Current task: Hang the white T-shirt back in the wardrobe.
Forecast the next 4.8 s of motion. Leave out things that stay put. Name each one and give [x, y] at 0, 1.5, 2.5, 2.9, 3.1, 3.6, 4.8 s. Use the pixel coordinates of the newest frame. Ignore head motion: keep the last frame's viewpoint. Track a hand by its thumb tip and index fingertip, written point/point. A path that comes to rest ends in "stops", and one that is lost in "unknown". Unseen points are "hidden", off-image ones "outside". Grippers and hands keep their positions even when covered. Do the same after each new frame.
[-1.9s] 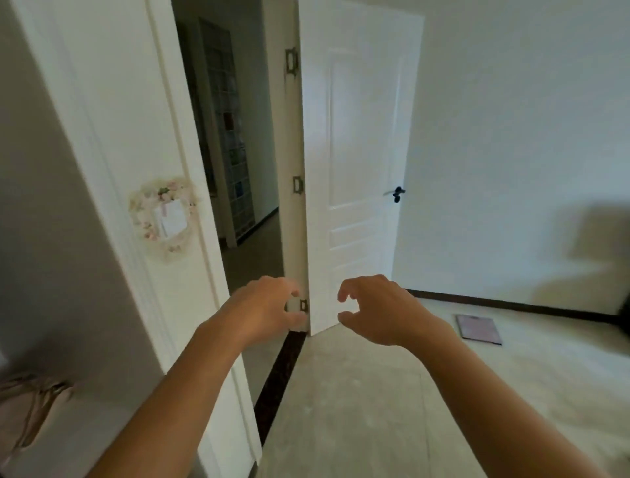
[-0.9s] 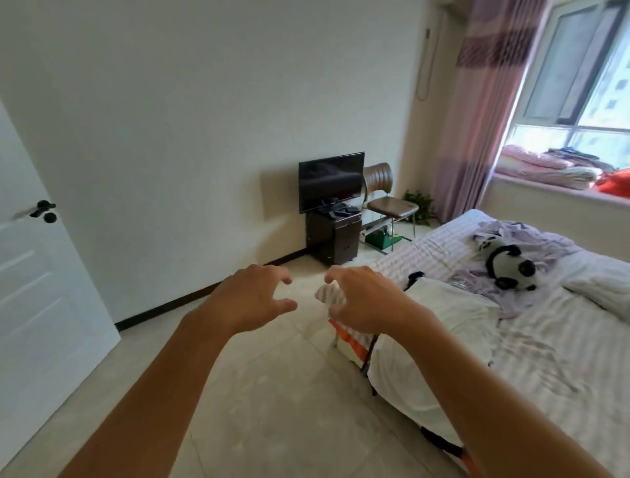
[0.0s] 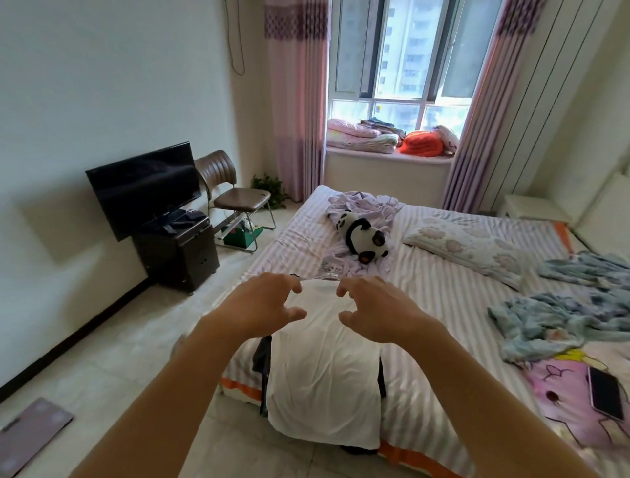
white T-shirt on a wire hanger: [323, 365] [323, 365] [331, 354] [330, 351] [330, 343] [325, 315] [292, 298]
left hand: [309, 313]/[303, 287] [309, 237]/[307, 240] [308, 274]/[305, 274] [309, 271]/[307, 271] [308, 264]/[307, 266] [302, 241]/[304, 241] [251, 210]/[256, 210]
right hand: [339, 309]/[336, 286] [349, 233]/[348, 232] [354, 276]/[351, 276] [351, 271]/[351, 269] [352, 265]/[353, 264] [352, 241]/[352, 239] [320, 192]/[318, 194]

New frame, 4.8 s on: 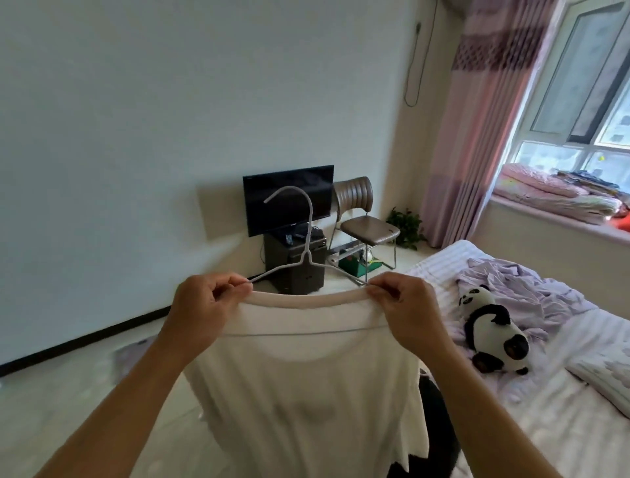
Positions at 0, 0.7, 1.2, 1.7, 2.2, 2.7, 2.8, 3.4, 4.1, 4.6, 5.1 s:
white T-shirt on a wire hanger: [310, 394] outside hidden hidden hidden hidden hidden hidden hidden hidden hidden
left hand: [250, 284]/[254, 288] outside unknown
right hand: [368, 287]/[361, 289] outside unknown

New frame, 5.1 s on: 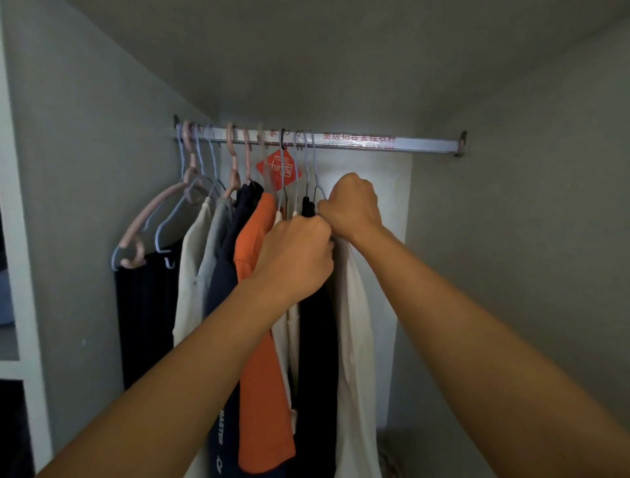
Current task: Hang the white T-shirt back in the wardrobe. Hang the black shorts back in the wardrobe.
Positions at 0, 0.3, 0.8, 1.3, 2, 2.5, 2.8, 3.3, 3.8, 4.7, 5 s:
white T-shirt on a wire hanger: [356, 355] [359, 365] [325, 442] [325, 442] hidden hidden hidden hidden hidden hidden hidden
left hand: [329, 234]/[326, 244] [327, 233]/[327, 244] [340, 285]/[324, 293] outside unknown
right hand: [329, 204]/[337, 208] [337, 204]/[352, 227] [358, 315]/[372, 312] outside unknown

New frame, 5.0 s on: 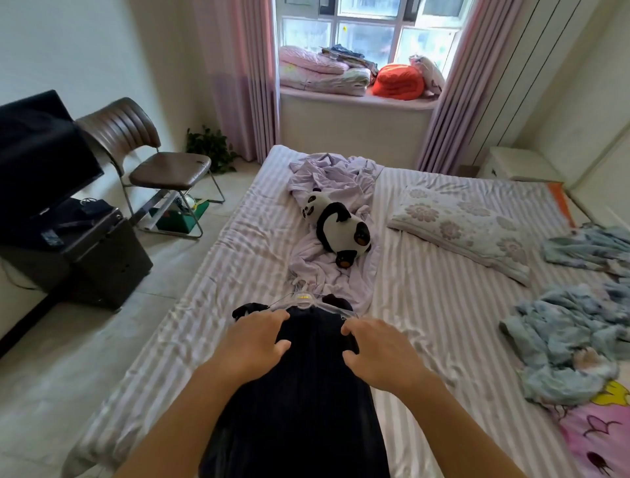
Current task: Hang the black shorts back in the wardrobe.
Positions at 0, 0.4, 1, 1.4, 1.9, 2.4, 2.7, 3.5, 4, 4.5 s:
black shorts on a clear plastic hanger: [303, 394] [303, 394] [303, 394] [300, 379] [302, 376] [300, 366] [300, 362] [306, 436] outside hidden
left hand: [291, 336]/[289, 306] [294, 297]/[294, 286] [283, 300]/[281, 292] [279, 315]/[276, 299] [275, 303]/[276, 306] [269, 291]/[270, 296] [259, 291]/[260, 299] [252, 380]/[244, 367] unknown
right hand: [343, 344]/[339, 321] [340, 302]/[336, 288] [329, 294]/[330, 288] [324, 312]/[329, 298] [325, 304]/[329, 303] [333, 292]/[337, 296] [335, 290]/[340, 295] [343, 330]/[359, 341] outside unknown

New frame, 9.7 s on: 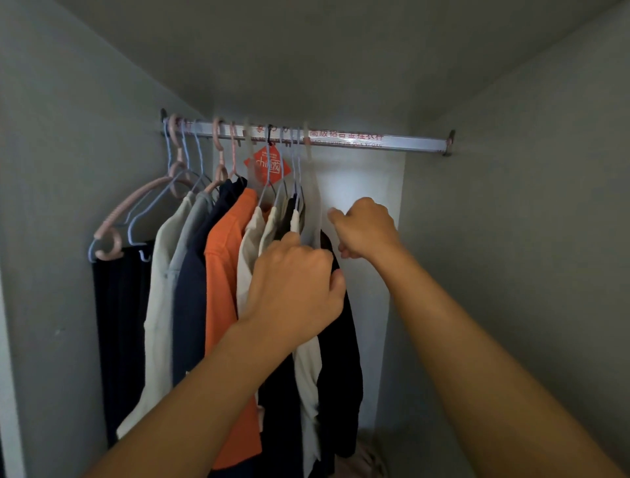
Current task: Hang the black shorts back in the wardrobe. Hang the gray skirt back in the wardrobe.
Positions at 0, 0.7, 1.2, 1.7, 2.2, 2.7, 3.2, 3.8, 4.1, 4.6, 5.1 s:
left hand: [336, 272]/[318, 288] [401, 468]/[407, 407] unknown
right hand: [334, 212]/[343, 236] outside/[412, 447] unknown

